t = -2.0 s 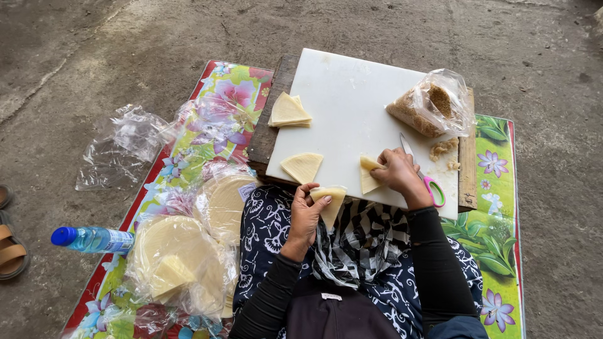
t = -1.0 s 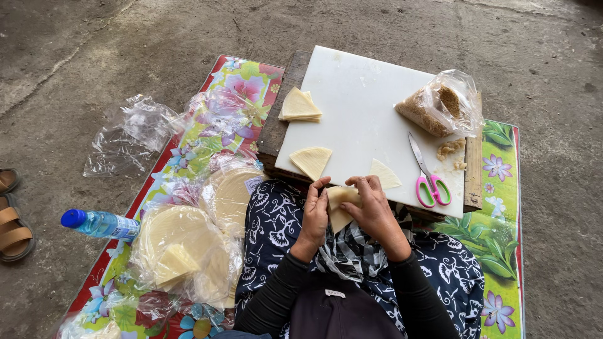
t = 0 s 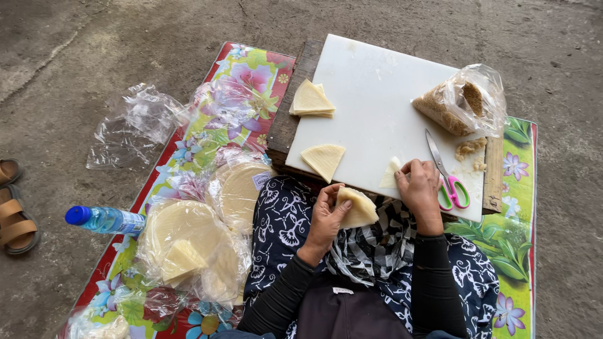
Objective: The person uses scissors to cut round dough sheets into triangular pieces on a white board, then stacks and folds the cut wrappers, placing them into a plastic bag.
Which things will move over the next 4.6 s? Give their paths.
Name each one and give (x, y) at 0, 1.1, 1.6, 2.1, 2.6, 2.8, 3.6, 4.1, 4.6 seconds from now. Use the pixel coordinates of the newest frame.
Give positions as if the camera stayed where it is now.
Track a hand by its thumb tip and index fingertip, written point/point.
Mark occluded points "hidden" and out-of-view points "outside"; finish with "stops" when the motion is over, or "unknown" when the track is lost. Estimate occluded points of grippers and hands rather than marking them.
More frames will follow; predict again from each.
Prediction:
stack of triangular dough wrappers: (357, 208) (338, 188) (318, 157) (316, 162) (316, 164) (315, 163) (323, 161) (337, 168) (354, 218)
flat stack of triangular dough wrappers: (324, 159) (324, 159) (307, 149) hidden hidden hidden hidden hidden hidden
fanned stack of triangular dough wrappers: (311, 101) (311, 101) (311, 101) (311, 101) (319, 99) (319, 100) (318, 94) (336, 148) hidden
left hand: (349, 202)/(345, 187) (330, 188)/(329, 175) (312, 170)/(304, 157) (296, 109)/(282, 99) (314, 102)/(299, 92) (313, 102)/(300, 89) (311, 95)/(303, 87) (339, 157)/(338, 141) (350, 196)/(355, 198)
right hand: (397, 174)/(406, 173) (337, 185)/(341, 169) (320, 154)/(317, 133) (319, 162)/(323, 146) (321, 162)/(320, 149) (317, 160)/(322, 150) (327, 159)/(331, 146) (341, 168)/(343, 150) (353, 220)/(359, 204)

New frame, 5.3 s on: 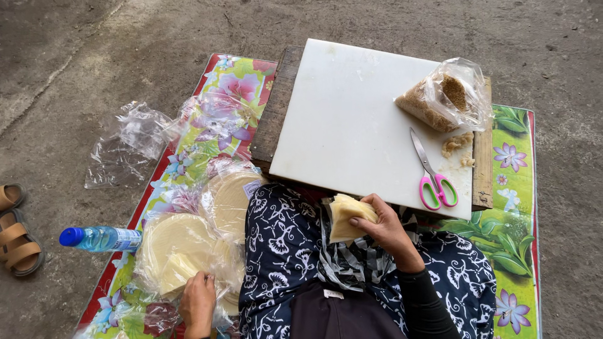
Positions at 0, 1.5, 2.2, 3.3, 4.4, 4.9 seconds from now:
stack of triangular dough wrappers: (349, 218) (402, 220) (328, 280) (354, 274) (352, 230) (334, 219)
clear plastic bag of triangular wrappers: (183, 271) (338, 228) (330, 217) (326, 220) (342, 230) (350, 241)
left hand: (212, 276)/(208, 276) (360, 286)/(357, 255) (306, 233)/(306, 222) (302, 224)/(296, 228) (357, 283)/(360, 269) (369, 303)/(375, 292)
right hand: (351, 219)/(356, 209) (411, 221)/(417, 206) (336, 274)/(329, 257) (364, 270)/(352, 253) (361, 233)/(357, 225) (337, 220)/(338, 203)

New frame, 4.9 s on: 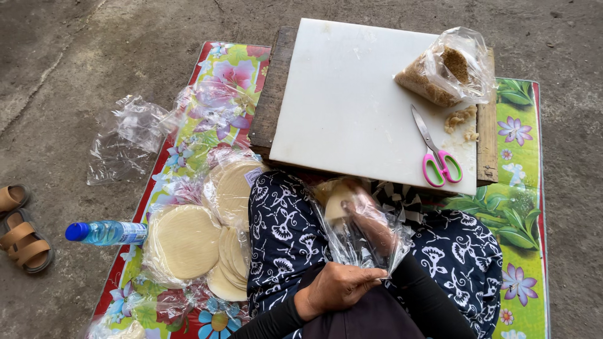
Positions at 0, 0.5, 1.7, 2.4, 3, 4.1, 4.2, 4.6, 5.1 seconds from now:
clear plastic bag of triangular wrappers: (358, 223) (356, 225) (346, 211) (343, 204) (335, 191) stops
stack of round dough sheets: (230, 266) (230, 266) (230, 266) (230, 266) (230, 266) (227, 259) (227, 260) (230, 260) (224, 255)
left hand: (380, 284)/(385, 273) (378, 289)/(382, 279) (345, 254)/(347, 248) (333, 218)/(335, 214) (316, 187)/(312, 184) (246, 246)/(227, 252) (248, 249)/(230, 248) (247, 248)/(229, 254) (230, 260)/(215, 259)
right hand: (344, 203)/(345, 185) (346, 201)/(346, 187) (375, 272)/(375, 235) (355, 218)/(364, 205) (358, 208)/(364, 190) (427, 211)/(426, 211) stops

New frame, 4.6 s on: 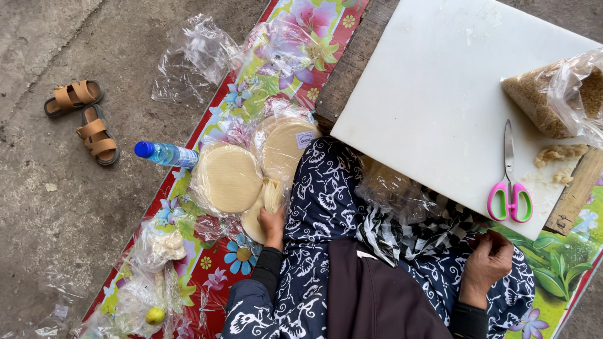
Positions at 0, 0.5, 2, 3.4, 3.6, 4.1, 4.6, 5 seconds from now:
stack of round dough sheets: (264, 211) (260, 206) (438, 116) (445, 92) (444, 89) (439, 89) (447, 80) (442, 91)
stack of round dough sheets: hidden hidden hidden hidden hidden hidden (433, 101) (459, 95)
left hand: (283, 202)/(264, 202) (264, 211)/(251, 206) (410, 157)/(415, 141) (419, 93)/(417, 67) (419, 95)/(425, 64) (415, 98)/(422, 91) (425, 71)/(421, 71) (426, 83)/(421, 70)
right hand: (489, 233)/(490, 231) (487, 233)/(487, 231) (496, 244)/(502, 240) (453, 105)/(458, 95) (453, 105)/(460, 94) (449, 114)/(460, 95) (448, 119)/(456, 104) (496, 109)/(508, 103)

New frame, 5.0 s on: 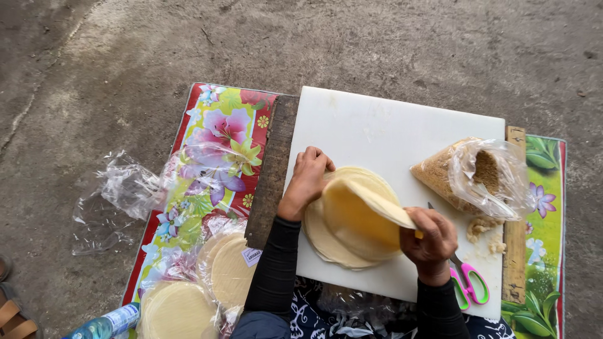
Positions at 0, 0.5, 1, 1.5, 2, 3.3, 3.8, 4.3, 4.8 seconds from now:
stack of round dough sheets: (349, 218) (354, 228) (354, 228) (352, 210) (362, 212) (389, 204) (389, 204) stops
stack of round dough sheets: (366, 217) (420, 268) (307, 149) (331, 112) (342, 104) stops
pink and green scissors: (460, 266) (460, 266) hidden hidden hidden hidden (468, 246) (467, 253) (419, 322)
left hand: (340, 179)/(332, 166) (335, 187)/(320, 164) (337, 186)/(332, 179) (333, 180)/(324, 163) (339, 183)/(334, 170) (352, 167)/(349, 160) (349, 167)/(345, 158) (363, 242)/(372, 226) (374, 231)/(374, 218)
right hand: (404, 215)/(411, 212) (432, 247)/(438, 240) (328, 107)/(332, 102) (362, 86)/(366, 85) (365, 181)/(365, 151) (392, 166)/(395, 158) (461, 273)/(471, 258) (460, 268)/(472, 259) (427, 337)/(421, 312)

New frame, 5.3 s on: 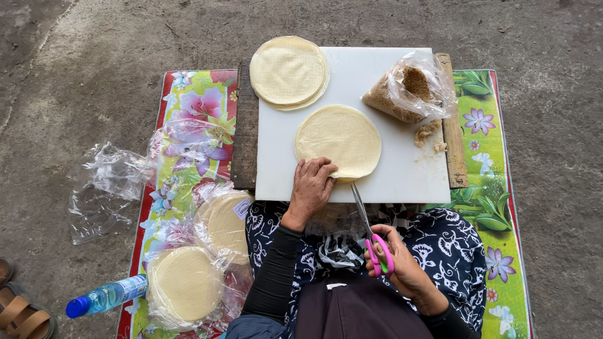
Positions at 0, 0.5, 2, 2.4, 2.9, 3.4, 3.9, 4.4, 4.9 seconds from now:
pink and green scissors: (372, 236) (369, 215) (348, 220) (346, 212) (347, 212) (347, 213) (347, 202) (347, 198) (347, 195)
right hand: (375, 245)/(371, 230) (379, 224)/(367, 209) (344, 225)/(338, 218) (342, 217)/(337, 211) (341, 216)/(337, 218) (339, 216)/(336, 218) (341, 202)/(337, 213) (341, 197)/(339, 212) (337, 196)/(340, 210)

